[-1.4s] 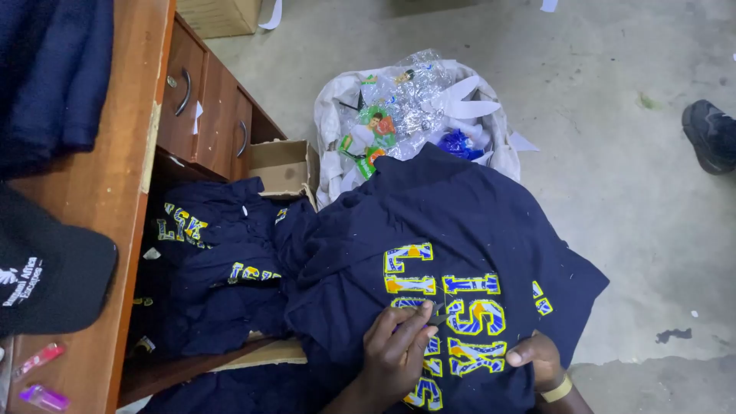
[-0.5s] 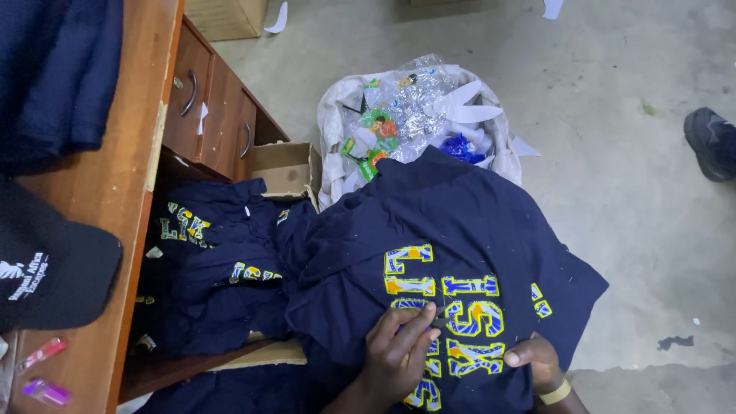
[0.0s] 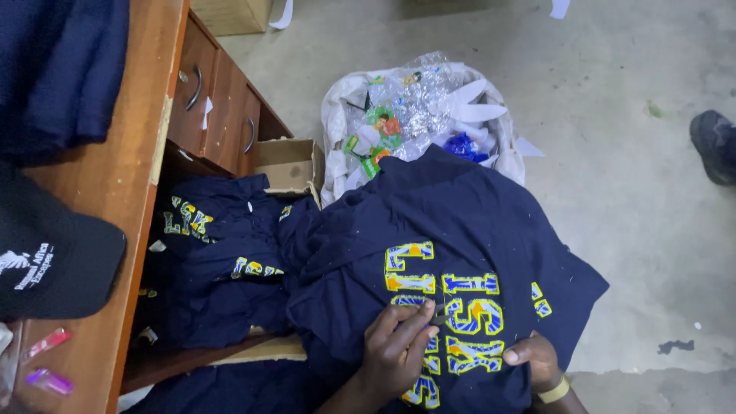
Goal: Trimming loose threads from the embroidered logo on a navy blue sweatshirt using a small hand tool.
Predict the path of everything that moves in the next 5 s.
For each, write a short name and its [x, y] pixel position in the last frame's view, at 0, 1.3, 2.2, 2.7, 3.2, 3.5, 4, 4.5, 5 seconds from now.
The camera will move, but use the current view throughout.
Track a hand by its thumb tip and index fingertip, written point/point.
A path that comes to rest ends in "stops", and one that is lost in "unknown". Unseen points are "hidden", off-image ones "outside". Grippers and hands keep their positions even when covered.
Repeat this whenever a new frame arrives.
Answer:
navy sweatshirt with ISK LIONS logo: [431, 275] [419, 262] [431, 267] [436, 263] [440, 263] stops
small purple thread snips: [434, 317] [412, 291] [431, 289] [476, 287] [477, 279] [486, 277] [479, 288] [471, 320] [474, 321]
left hand: [431, 324]/[430, 303] [416, 298]/[410, 279] [437, 297]/[434, 277] [469, 294]/[479, 274] [472, 287]/[476, 264] [484, 285]/[488, 264] [478, 296]/[483, 274] [470, 330]/[470, 309] [466, 328]/[480, 314]
right hand: [501, 353]/[459, 305] [477, 292]/[463, 293] [474, 302]/[457, 280] [503, 275]/[486, 260] [504, 279]/[494, 258] [509, 277]/[501, 256] [517, 273]/[501, 258] [520, 294]/[509, 269] [520, 275]/[502, 263]

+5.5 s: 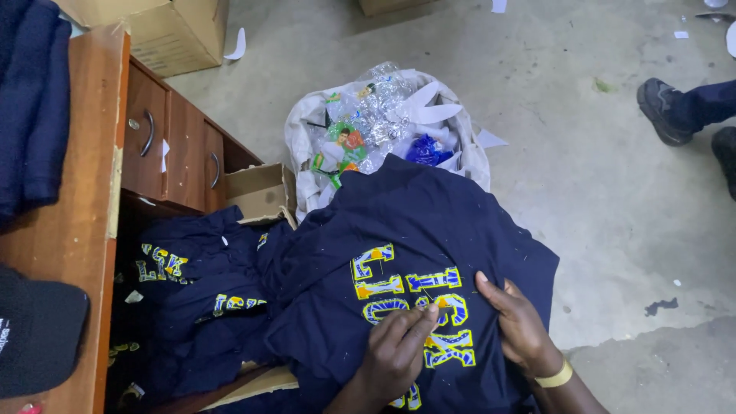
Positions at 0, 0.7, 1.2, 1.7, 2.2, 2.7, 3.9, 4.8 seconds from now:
navy sweatshirt with ISK LIONS logo: [406, 277] [405, 278] [403, 278] [401, 279] [399, 284] [399, 280] [403, 278] [421, 261]
small purple thread snips: [435, 316] [423, 319] [420, 313] [398, 293] [405, 321] [412, 356] [380, 353] [347, 334]
left hand: [429, 324]/[436, 308] [428, 331]/[423, 311] [426, 319]/[419, 298] [402, 299]/[393, 281] [411, 327]/[412, 310] [415, 367]/[414, 347] [363, 362]/[391, 340] [362, 334]/[357, 323]
right hand: [479, 274]/[472, 270] [476, 277]/[457, 276] [459, 337]/[441, 293] [460, 344]/[441, 303] [444, 349]/[431, 316] [462, 316]/[448, 293] [445, 360]/[423, 311] [447, 338]/[446, 338]

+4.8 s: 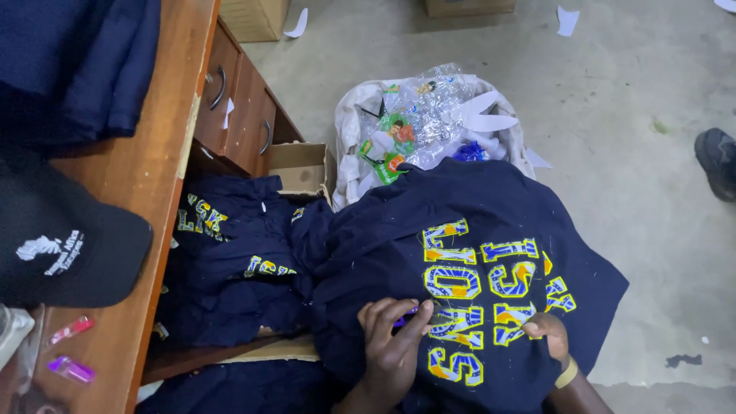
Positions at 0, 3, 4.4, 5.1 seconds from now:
navy sweatshirt with ISK LIONS logo: [462, 265] hidden [455, 279] [457, 280]
small purple thread snips: [414, 315] [413, 323] [445, 342] [446, 343]
left hand: [425, 318]/[429, 305] [422, 330]/[431, 319] [452, 350]/[446, 334] [451, 345]/[449, 333]

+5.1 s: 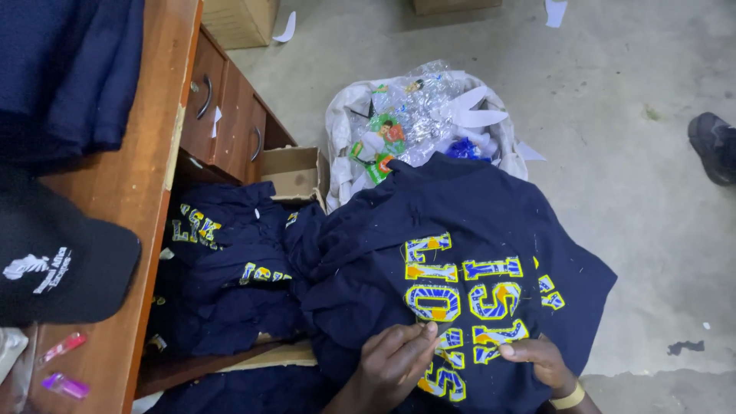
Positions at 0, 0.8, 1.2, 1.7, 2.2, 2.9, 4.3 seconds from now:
small purple thread snips: [432, 336] [439, 333] [436, 327] [437, 337] [447, 330] [432, 323] [452, 350]
left hand: [437, 337]/[433, 325] [444, 335]/[440, 323] [440, 334]/[432, 319] [445, 335]/[435, 320] [450, 333]/[443, 321] [442, 330]/[431, 313] [457, 360]/[448, 343]
right hand: [520, 358]/[503, 348] [509, 361]/[502, 350] [504, 358]/[490, 340] [506, 362]/[497, 353] [515, 369]/[499, 362] [506, 356]/[494, 336] [521, 331]/[509, 310]

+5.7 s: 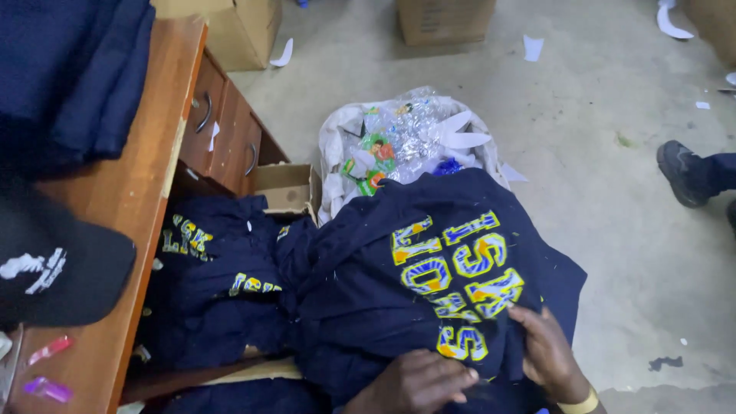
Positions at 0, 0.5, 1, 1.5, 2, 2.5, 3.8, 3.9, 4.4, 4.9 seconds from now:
small purple thread snips: [469, 383] [450, 384] [427, 332] [435, 319] [436, 301] [448, 364] [413, 340] [412, 341] [421, 350] [417, 349]
left hand: [466, 399]/[474, 380] [443, 391]/[452, 370] [431, 337]/[426, 320] [438, 325]/[436, 310] [436, 311]/[430, 294] [451, 381]/[449, 360] [416, 343]/[409, 332] [417, 346]/[409, 334] [428, 359]/[416, 345] [425, 354]/[411, 343]
right hand: [507, 338]/[498, 312] [492, 300]/[464, 287] [477, 279]/[461, 263] [479, 291]/[468, 268] [440, 363]/[435, 305] [487, 331]/[460, 323] [491, 336]/[473, 312] [490, 336]/[475, 319] [488, 332]/[483, 326] [484, 328]/[466, 321]

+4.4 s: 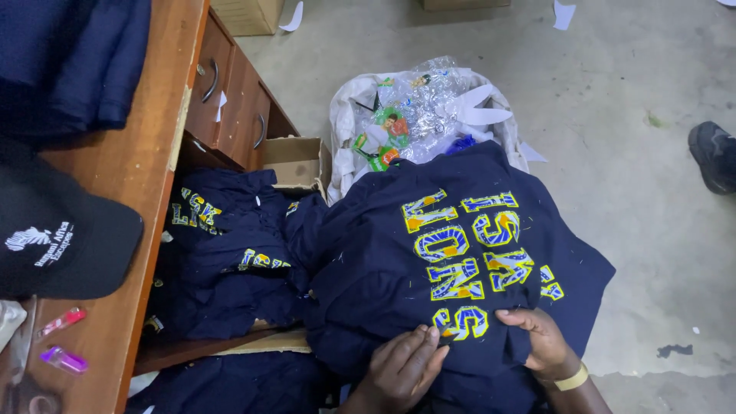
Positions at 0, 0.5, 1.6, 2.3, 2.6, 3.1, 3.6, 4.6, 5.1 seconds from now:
small purple thread snips: [439, 339] [435, 338] [443, 336] [429, 332] [438, 328] [439, 326] [408, 294] stops
left hand: [446, 348]/[435, 334] [443, 343]/[429, 332] [446, 346]/[441, 337] [439, 334]/[431, 320] [445, 330]/[439, 316] [446, 334]/[443, 319] [417, 289]/[408, 278] [417, 304]/[406, 295] [418, 302]/[411, 295]
right hand: [504, 318]/[499, 312] [501, 315]/[482, 307] [506, 326]/[499, 318] [500, 338]/[488, 289] [517, 298]/[493, 260] [468, 304]/[442, 275] [476, 270]/[452, 265] [491, 277]/[468, 265] [490, 280]/[471, 265]

